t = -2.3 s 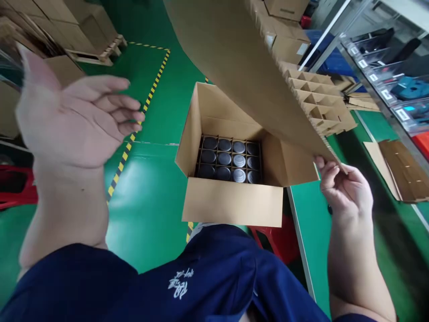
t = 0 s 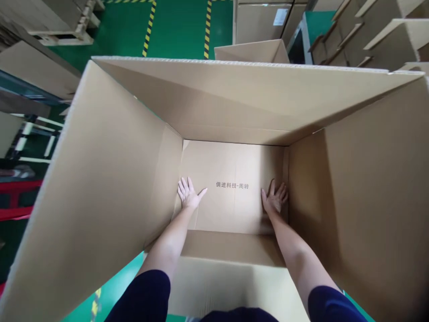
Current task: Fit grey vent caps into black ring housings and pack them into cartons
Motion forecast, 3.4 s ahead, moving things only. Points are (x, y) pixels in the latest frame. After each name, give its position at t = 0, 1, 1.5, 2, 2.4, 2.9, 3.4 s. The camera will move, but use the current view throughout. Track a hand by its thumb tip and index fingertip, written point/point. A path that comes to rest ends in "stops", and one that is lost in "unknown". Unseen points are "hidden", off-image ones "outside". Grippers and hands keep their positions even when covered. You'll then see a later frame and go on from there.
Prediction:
printed cardboard sheet: (233, 186) (222, 179) stops
cardboard divider grid: (375, 31) (375, 31) (383, 73) outside (142, 133) (198, 178) (225, 173)
left hand: (205, 188)/(187, 178) (249, 242)/(246, 231) unknown
right hand: (264, 189)/(275, 181) outside outside/(424, 104) outside (300, 306)/(266, 284) (295, 212)/(289, 208) (289, 207)/(284, 207)

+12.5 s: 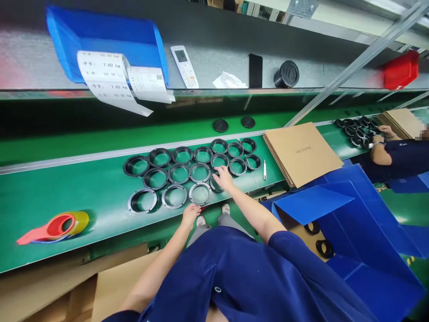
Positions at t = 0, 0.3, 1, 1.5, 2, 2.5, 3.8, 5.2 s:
grey vent cap: (221, 125) (221, 125) (191, 142) (183, 169) (163, 187) (148, 197) (122, 175) (125, 172)
grey vent cap: (248, 122) (248, 122) (248, 122) (248, 122) (248, 122) (248, 122) (248, 122) (174, 179)
left hand: (200, 204)/(199, 207) (197, 209)/(193, 209) (188, 167)/(177, 168) (159, 169)/(174, 158) (133, 190)/(158, 174) (116, 206)/(143, 184) (130, 242)/(138, 232) (163, 176)/(169, 167)
right hand: (214, 174)/(214, 168) (230, 136)/(229, 136) (196, 144)/(204, 148) (195, 160)/(185, 158) (171, 163)/(163, 176) (159, 171)/(150, 183) (102, 181)/(102, 166) (188, 178)/(193, 192)

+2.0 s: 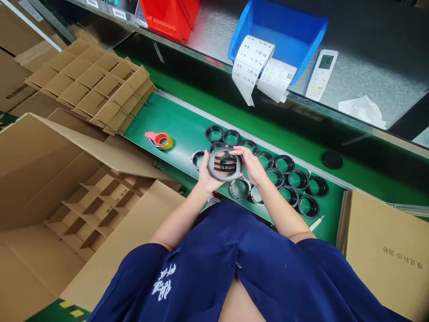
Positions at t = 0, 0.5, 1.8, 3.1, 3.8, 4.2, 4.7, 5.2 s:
grey vent cap: (225, 164) (211, 163) (203, 133) stops
grey vent cap: (332, 160) (332, 160) (332, 160) (230, 162) (213, 178) (207, 174) (203, 169) (195, 158)
black ring housing: (199, 159) (199, 159) (199, 159) (199, 159) (199, 159) (199, 159) (199, 159) (189, 156)
left hand: (207, 151)/(228, 152) (192, 152)/(214, 151) (179, 178)/(185, 175) (228, 155)/(236, 150) (198, 170)/(215, 168) (188, 165)/(206, 164) (186, 170)/(201, 170) (178, 182)/(183, 183)
right hand: (244, 151)/(229, 155) (231, 151)/(218, 154) (191, 128)/(198, 118) (244, 172)/(238, 184) (224, 172)/(215, 174) (221, 156)/(209, 162) (199, 182)/(195, 159) (179, 157)/(181, 141)

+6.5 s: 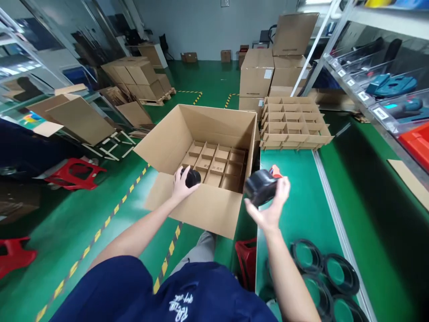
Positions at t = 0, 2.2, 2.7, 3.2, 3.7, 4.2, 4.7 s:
right hand: (238, 199)/(264, 174) (242, 235)/(240, 236) outside outside outside outside outside

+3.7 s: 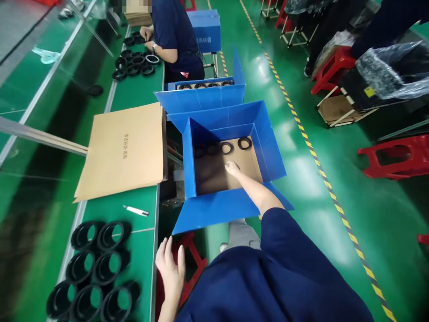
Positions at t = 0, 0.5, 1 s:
left hand: (182, 249)/(172, 238) (187, 197)/(182, 194) (181, 201)/(174, 204)
right hand: (225, 166)/(226, 164) (236, 149)/(243, 143) (233, 148)/(241, 141)

